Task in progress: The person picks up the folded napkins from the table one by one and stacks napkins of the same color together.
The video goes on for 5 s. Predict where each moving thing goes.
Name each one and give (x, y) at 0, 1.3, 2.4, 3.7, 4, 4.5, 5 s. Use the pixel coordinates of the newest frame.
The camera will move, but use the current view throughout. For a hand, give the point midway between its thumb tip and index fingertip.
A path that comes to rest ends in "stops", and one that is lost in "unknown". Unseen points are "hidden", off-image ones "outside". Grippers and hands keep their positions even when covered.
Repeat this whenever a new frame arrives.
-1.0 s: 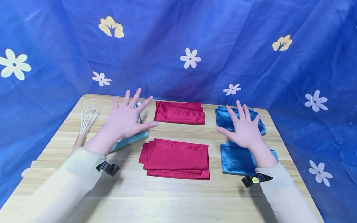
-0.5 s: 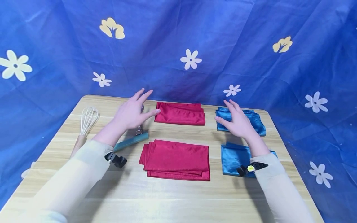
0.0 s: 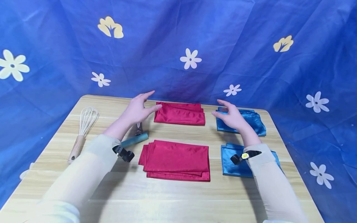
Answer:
folded red satin napkin: (180, 114) (180, 114) (179, 115) (183, 113) (184, 116) (183, 128) (181, 140)
left hand: (148, 97) (149, 109) (149, 109) (149, 106) (148, 109) (145, 120) (141, 132)
right hand: (206, 106) (192, 113) (192, 112) (197, 110) (199, 113) (200, 124) (200, 135)

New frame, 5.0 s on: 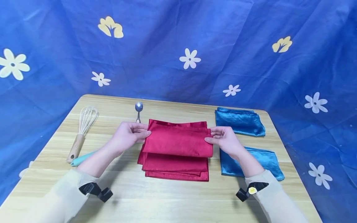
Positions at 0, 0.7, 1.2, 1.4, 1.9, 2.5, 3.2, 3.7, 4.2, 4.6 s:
folded red satin napkin: (178, 139) (175, 154) (175, 158) (176, 157) (187, 156) stops
left hand: (140, 132) (138, 146) (139, 151) (139, 151) (135, 149) (149, 136) (189, 123) (201, 118) (210, 120) (215, 117)
right hand: (197, 135) (193, 152) (193, 155) (194, 154) (201, 153) (219, 144) (247, 126) (254, 123) (253, 121) (252, 124)

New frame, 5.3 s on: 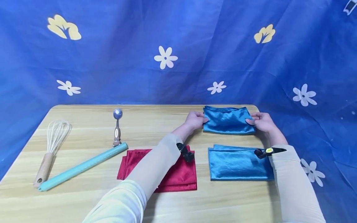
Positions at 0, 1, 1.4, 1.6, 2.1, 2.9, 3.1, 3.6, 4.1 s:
folded blue satin napkin: (228, 121) (229, 117) (232, 120) (233, 123) (240, 138) (244, 156) (244, 159) (242, 163) (241, 162)
left hand: (198, 117) (194, 115) (195, 117) (196, 120) (202, 135) (205, 154) (206, 158) (204, 164) (203, 164)
right hand: (240, 118) (243, 114) (247, 116) (249, 119) (258, 134) (261, 151) (261, 156) (259, 158) (256, 157)

